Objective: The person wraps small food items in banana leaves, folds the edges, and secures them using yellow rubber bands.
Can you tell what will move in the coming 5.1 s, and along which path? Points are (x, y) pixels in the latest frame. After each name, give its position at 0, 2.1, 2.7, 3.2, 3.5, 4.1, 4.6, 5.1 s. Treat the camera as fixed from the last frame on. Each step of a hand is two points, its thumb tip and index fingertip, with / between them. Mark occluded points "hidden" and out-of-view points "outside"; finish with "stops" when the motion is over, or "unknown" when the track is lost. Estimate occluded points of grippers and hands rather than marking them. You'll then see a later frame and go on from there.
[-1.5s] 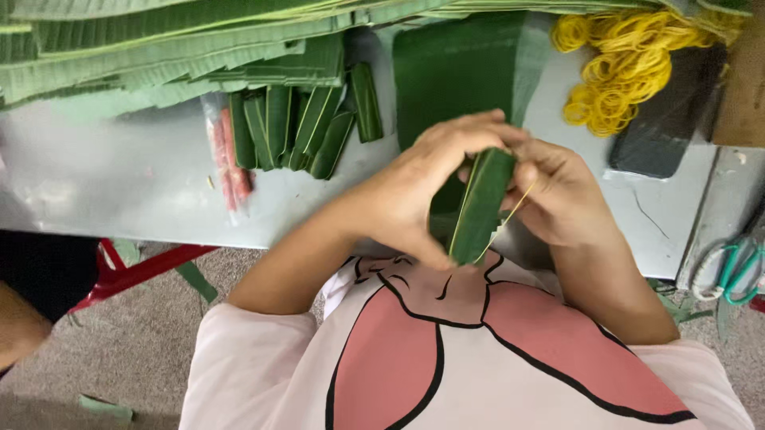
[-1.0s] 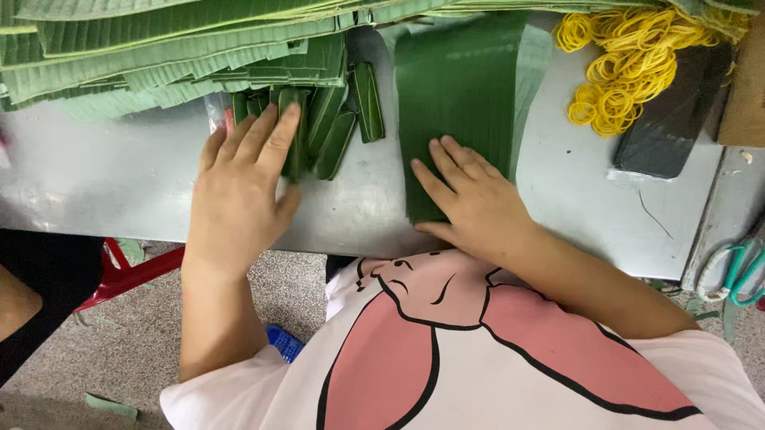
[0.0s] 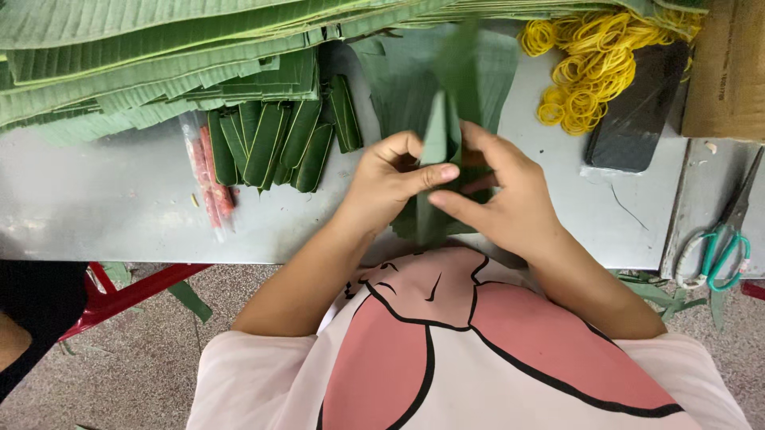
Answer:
banana leaf wrapper: (445, 134) (442, 150) stops
large banana leaf sheet: (155, 18) (373, 33) (430, 58) (166, 48) (364, 81) (446, 68) (267, 47) (468, 78)
left hand: (446, 170)/(436, 161) outside (371, 80)/(385, 73) (208, 63)/(204, 25) (344, 83)/(371, 32) (345, 84)/(349, 71) (225, 52)/(221, 37) (379, 78)/(377, 58)
right hand: (441, 194)/(462, 120) outside (465, 99)/(440, 90) outside (532, 93)/(520, 149) (476, 102)/(462, 86) (673, 123)/(633, 155) (427, 170)/(426, 134)

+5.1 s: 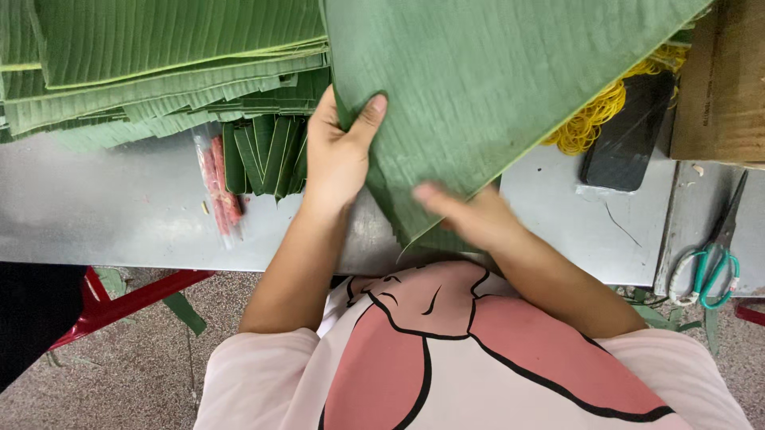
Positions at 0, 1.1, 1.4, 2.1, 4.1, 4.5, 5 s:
large banana leaf sheet: (466, 96) (284, 79) (327, 107) (470, 68) (327, 3) stops
narrow banana leaf strip: hidden hidden hidden hidden hidden (390, 62) (590, 189)
left hand: (382, 95)/(380, 76) (225, 67)/(219, 49) (292, 84)/(290, 65) (390, 104)/(389, 80) unknown
right hand: (428, 182)/(425, 147) (646, 122)/(600, 160) outside/(750, 164) (514, 119)/(496, 104) (534, 168)/(505, 201) (495, 215)/(479, 216) (618, 298)/(628, 242)

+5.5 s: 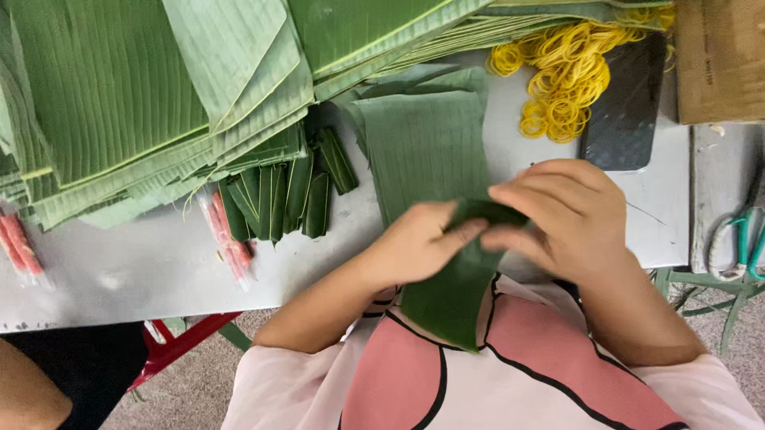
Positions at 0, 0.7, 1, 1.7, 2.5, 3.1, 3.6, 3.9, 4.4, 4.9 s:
narrow banana leaf strip: (460, 269) (436, 175) (433, 171) (426, 178) (439, 166) stops
pink meat stick in plastic: (235, 233) (235, 233) (235, 233) (243, 225) (323, 238) (454, 183) (452, 203) (437, 198) stops
pink meat stick in plastic: (222, 240) hidden hidden hidden (291, 234) (239, 253) (210, 264) stops
left hand: (481, 222)/(491, 217) (226, 203)/(202, 210) (228, 228)/(205, 219) (219, 207)/(213, 192) (330, 232)/(308, 205) (203, 218)/(167, 206) (428, 223)/(430, 187) (440, 193)/(443, 179) (439, 190)/(437, 189) (435, 191)/(439, 184)
right hand: (485, 273)/(489, 218) (463, 237)/(436, 215) (443, 237)/(421, 212) (433, 232)/(427, 210) (416, 240)/(408, 209) (466, 178)/(451, 171) (469, 184)/(453, 179) (473, 206)/(453, 194) (469, 214)/(459, 194) (470, 204)/(466, 196)

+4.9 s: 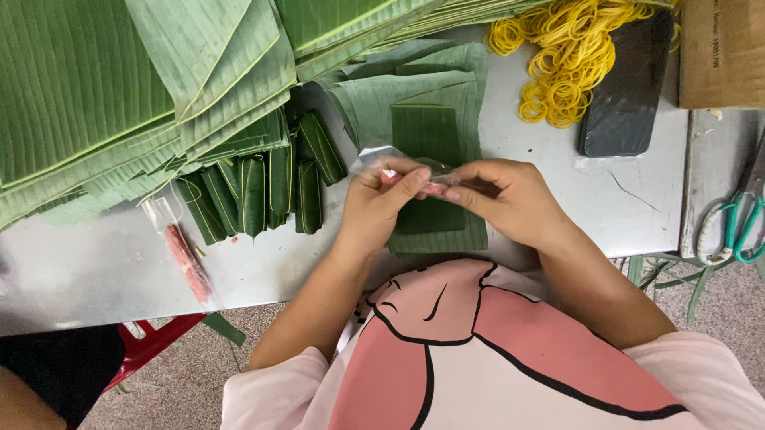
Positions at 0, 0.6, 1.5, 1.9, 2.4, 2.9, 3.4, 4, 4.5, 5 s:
banana leaf wrapper: (424, 96) (424, 96) (424, 96) (424, 96) (425, 196) (423, 184) (412, 163) (405, 145) (400, 136) (419, 184)
narrow banana leaf strip: (427, 153) (427, 153) (418, 161) (407, 156) (408, 185) (412, 173) hidden hidden hidden hidden
pink meat stick in plastic: (418, 184) (433, 194) hidden hidden hidden hidden hidden hidden hidden hidden
left hand: (422, 178)/(425, 171) (394, 194)/(391, 197) (418, 209)/(415, 188) (418, 205)/(410, 186) (418, 233)/(423, 220) (428, 210)/(423, 188) (414, 183)/(408, 164) (405, 160)/(397, 132) (414, 159)/(397, 117) (434, 196)/(432, 144)
right hand: (457, 191)/(453, 183) (476, 193)/(469, 202) (450, 205)/(441, 185) (455, 189)/(429, 166) (455, 240)/(441, 195) (445, 213)/(440, 181) (433, 182)/(426, 153) (438, 161)/(422, 130) (437, 159)/(433, 105) (440, 244)/(419, 180)

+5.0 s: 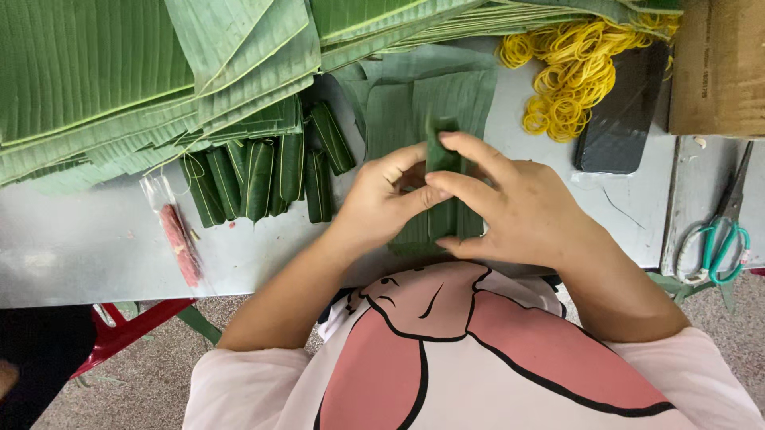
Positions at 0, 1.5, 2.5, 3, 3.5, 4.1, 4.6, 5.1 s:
banana leaf wrapper: (442, 177) (473, 220) (456, 212) (436, 205) (441, 170) (435, 197) (437, 197) (309, 245)
yellow rubber band: hidden hidden hidden (477, 195) (443, 190) (430, 210) (454, 196) hidden
left hand: (447, 194)/(447, 144) (466, 261)/(463, 164) (464, 265)/(442, 158) (415, 263)/(458, 156) (447, 220)/(427, 118) (469, 226)/(397, 148) (456, 239)/(429, 132) (320, 287)/(289, 194)
right hand: (448, 242)/(437, 175) (494, 185)/(475, 173) (548, 128)/(552, 120) (498, 185)/(492, 184) (458, 233)/(464, 231) (511, 181)/(472, 139) (448, 227)/(432, 180) (353, 220)/(349, 185)

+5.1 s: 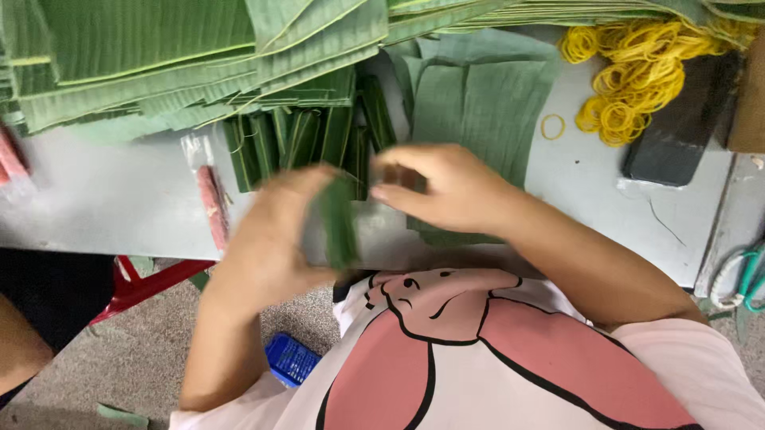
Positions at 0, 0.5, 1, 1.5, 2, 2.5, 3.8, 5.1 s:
banana leaf roll with rubber band: (301, 140) (300, 158) hidden hidden hidden hidden hidden hidden
bunch of banana leaf rolls: (308, 141) (304, 154) (358, 161) (468, 172) (440, 95) (467, 164) (285, 301) (304, 280)
left hand: (340, 267)/(323, 167) (283, 143)/(236, 110) (365, 181)/(313, 101) (481, 237)/(425, 101) (454, 85)/(414, 13) (468, 245)/(425, 95) (332, 301)/(238, 305) (331, 290)/(243, 291)
right hand: (382, 203)/(380, 167) (318, 148)/(375, 82) (371, 214)/(387, 90) (456, 231)/(501, 104) (424, 121)/(478, 34) (465, 232)/(518, 82) (627, 82)/(625, 74) (208, 290)/(210, 280)

